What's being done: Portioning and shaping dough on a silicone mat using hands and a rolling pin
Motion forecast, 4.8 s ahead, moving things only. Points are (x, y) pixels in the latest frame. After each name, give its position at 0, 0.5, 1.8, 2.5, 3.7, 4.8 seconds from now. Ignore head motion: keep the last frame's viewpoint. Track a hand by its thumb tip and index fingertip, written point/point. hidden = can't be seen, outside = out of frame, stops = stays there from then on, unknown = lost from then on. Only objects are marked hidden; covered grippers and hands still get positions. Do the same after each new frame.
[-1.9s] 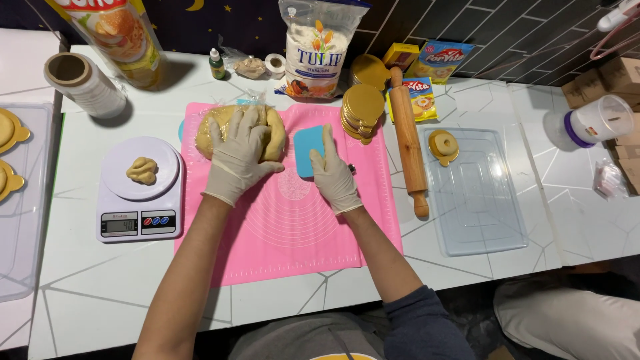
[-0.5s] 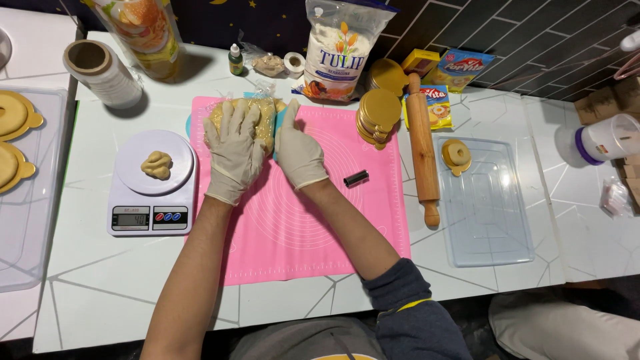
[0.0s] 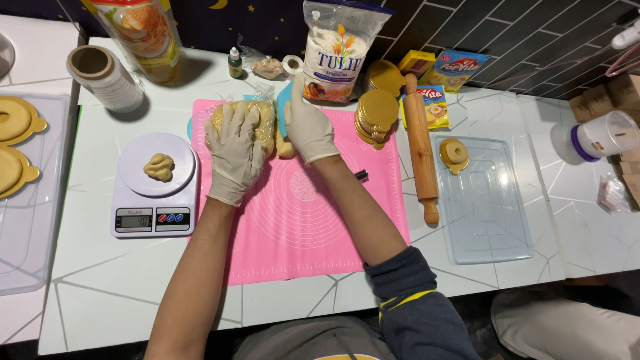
blue dough scraper: (284, 106) (283, 132) (354, 157) (359, 156) (302, 181) (320, 181)
long strip of dough: (285, 146) hidden (296, 91) (307, 185) (306, 186) (301, 185)
clear plastic wrap sheet: (238, 124) (237, 124) (250, 130) stops
left hand: (264, 142)/(256, 109) (263, 140)/(255, 107) (306, 91)/(301, 97) (295, 203)/(284, 177) (298, 209)/(292, 192) (288, 201)/(278, 179)
right hand: (287, 106)/(301, 74) (286, 131)/(301, 101) (359, 158)/(378, 135) (366, 158)/(383, 138) (307, 201)/(308, 160) (314, 196)/(337, 156)

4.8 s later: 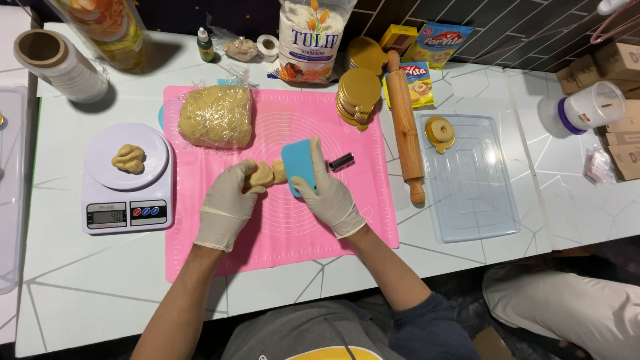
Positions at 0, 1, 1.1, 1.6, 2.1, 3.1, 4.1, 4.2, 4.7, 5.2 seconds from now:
blue dough scraper: (299, 167) (274, 184) (274, 185) (315, 154) (265, 162) (269, 182) (306, 149) stops
long strip of dough: (280, 172) (295, 167) (295, 167) (282, 167) (286, 169) (280, 169) stops
small dough piece: hidden hidden hidden hidden hidden (260, 184) (170, 144) (152, 146) (152, 155) (152, 155)
left hand: (269, 189)/(258, 168) (272, 214)/(262, 195) (272, 212)/(268, 190) (278, 169)/(273, 180) (276, 195)/(271, 175) (266, 186)/(263, 177) (180, 141)/(171, 135) (152, 142)/(149, 153) (230, 155)/(244, 140) (266, 175)/(277, 168)
right hand: (294, 183)/(316, 140) (276, 193)/(280, 150) (278, 196)/(284, 155) (319, 158)/(340, 125) (273, 183)/(268, 148) (265, 192)/(273, 154) (307, 154)/(327, 124) (309, 153)/(330, 126) (305, 155)/(324, 125) (305, 156)/(323, 126)

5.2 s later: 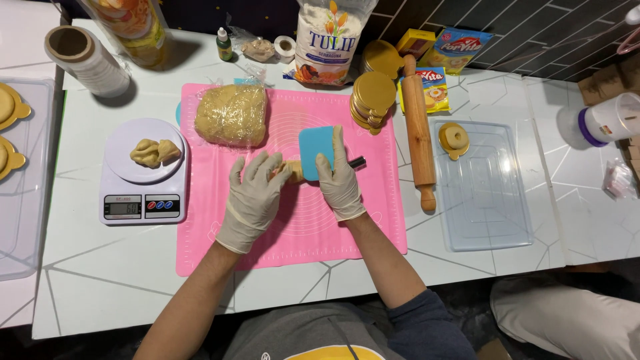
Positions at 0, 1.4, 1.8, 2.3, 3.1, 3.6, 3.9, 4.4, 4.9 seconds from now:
blue dough scraper: (317, 152) (271, 188) (253, 155) (320, 157) (317, 156) (317, 157) (316, 157) (316, 157) (287, 180)
small dough piece: (169, 151) (263, 200) (257, 198) (260, 173) (255, 167) (173, 149) stops
left hand: (278, 175)/(289, 169) (273, 202)/(268, 199) (270, 201)/(264, 198) (273, 191)/(255, 153) (257, 171)/(252, 163) (196, 165)/(165, 124) (257, 183)/(274, 159) (260, 199)/(273, 165) (253, 202)/(250, 179)
right hand: (317, 158)/(336, 129) (276, 200)/(273, 158) (262, 181)/(257, 150) (326, 158)/(339, 134) (323, 158)/(338, 132) (324, 156)/(339, 133) (322, 159)/(336, 133) (322, 158)/(336, 133) (295, 189)/(301, 160)

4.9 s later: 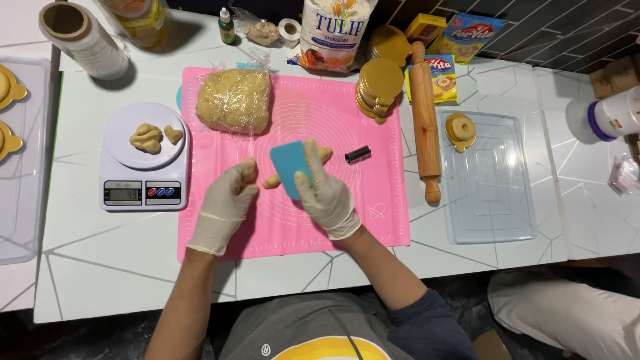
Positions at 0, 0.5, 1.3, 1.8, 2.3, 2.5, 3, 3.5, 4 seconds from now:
blue dough scraper: (291, 168) (267, 174) (324, 146) (320, 147) (316, 148) (315, 148) (340, 138) (351, 134) (351, 136)
long strip of dough: (322, 154) (322, 154) (322, 154) (322, 154) (322, 154) (322, 154) (322, 159) (324, 129) hidden
left hand: (256, 190)/(252, 167) (273, 194)/(265, 188) (171, 147)/(168, 145) (249, 160)/(249, 156) (275, 181)/(271, 155) (273, 172)/(269, 166) (324, 184)/(296, 132) (313, 136)/(303, 116) (300, 102)/(292, 78)
right hand: (299, 177)/(306, 148) (280, 183)/(269, 155) (332, 149)/(347, 122) (328, 150)/(339, 122) (325, 150)/(334, 124) (326, 151)/(335, 125) (350, 142)/(366, 117) (360, 137)/(378, 112) (358, 138)/(373, 114)

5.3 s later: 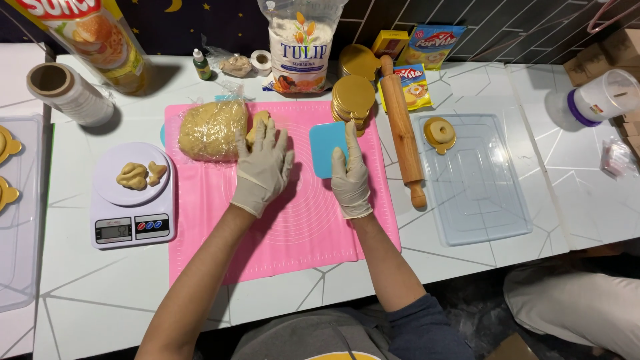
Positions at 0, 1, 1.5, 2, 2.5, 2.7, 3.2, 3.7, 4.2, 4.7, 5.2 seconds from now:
blue dough scraper: (328, 149) (338, 148) (338, 149) (336, 150) (336, 150) (341, 147) (339, 146) (328, 151) (329, 149) (345, 142) (344, 141)
lumpy dough portion: (132, 176) (132, 176) (132, 176) (132, 176) (132, 176) (132, 176) (132, 176) (132, 176) (132, 176) (142, 169) (282, 187)
clear plastic wrap sheet: (213, 129) (218, 123) (224, 130) (227, 126) (223, 127) stops
left hand: (293, 152)/(284, 128) (253, 97)/(246, 103) (321, 144)/(306, 118) (279, 146)/(277, 117) (268, 150)/(279, 120) (280, 150)/(286, 131) (245, 129)/(256, 118) (283, 157)/(263, 108) (230, 127)/(222, 117) (154, 161)/(147, 170) (270, 179)/(267, 158)
right hand: (336, 150)/(349, 126) (345, 144)/(352, 123) (345, 146)/(351, 125) (345, 147)/(351, 126) (344, 147)/(351, 127) (350, 146)/(356, 124) (349, 145)/(356, 123) (337, 149)/(342, 128) (335, 149)/(342, 126) (341, 152)/(355, 128) (311, 171)/(305, 155)

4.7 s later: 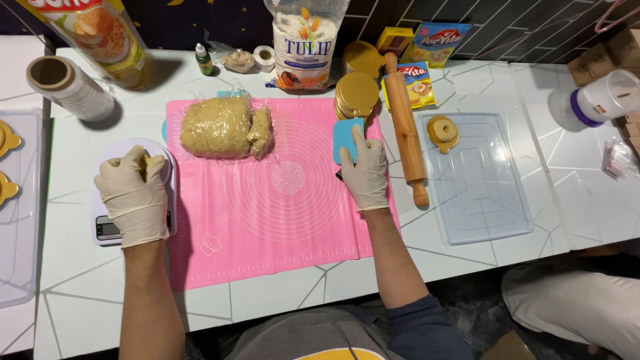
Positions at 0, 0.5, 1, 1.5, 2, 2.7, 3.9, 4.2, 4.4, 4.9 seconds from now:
wooden rolling pin: (405, 127) (405, 127) (405, 127) (405, 127) (405, 127) (405, 127) (405, 127) (405, 127) (403, 125) (409, 111)
lumpy dough portion: (143, 165) (284, 185) (281, 177) (294, 182) (297, 181) (299, 181) (289, 183) (289, 183) (289, 183) hidden
left hand: (155, 157)/(148, 166) (273, 176)/(269, 156) (260, 182)/(275, 160) (268, 180)/(274, 166) (282, 143)/(270, 107) (258, 139)/(276, 121) (258, 153)/(253, 151) (262, 161)/(256, 157) (260, 172)/(257, 164) (308, 189)/(310, 183)
right hand: (344, 150)/(358, 126) (314, 169)/(308, 153) (276, 191)/(282, 166) (298, 181)/(296, 165) (294, 183)/(291, 167) (292, 191)/(293, 169) (307, 180)/(304, 171) (319, 172)/(317, 161) (380, 146)/(409, 124) (397, 143)/(420, 137)

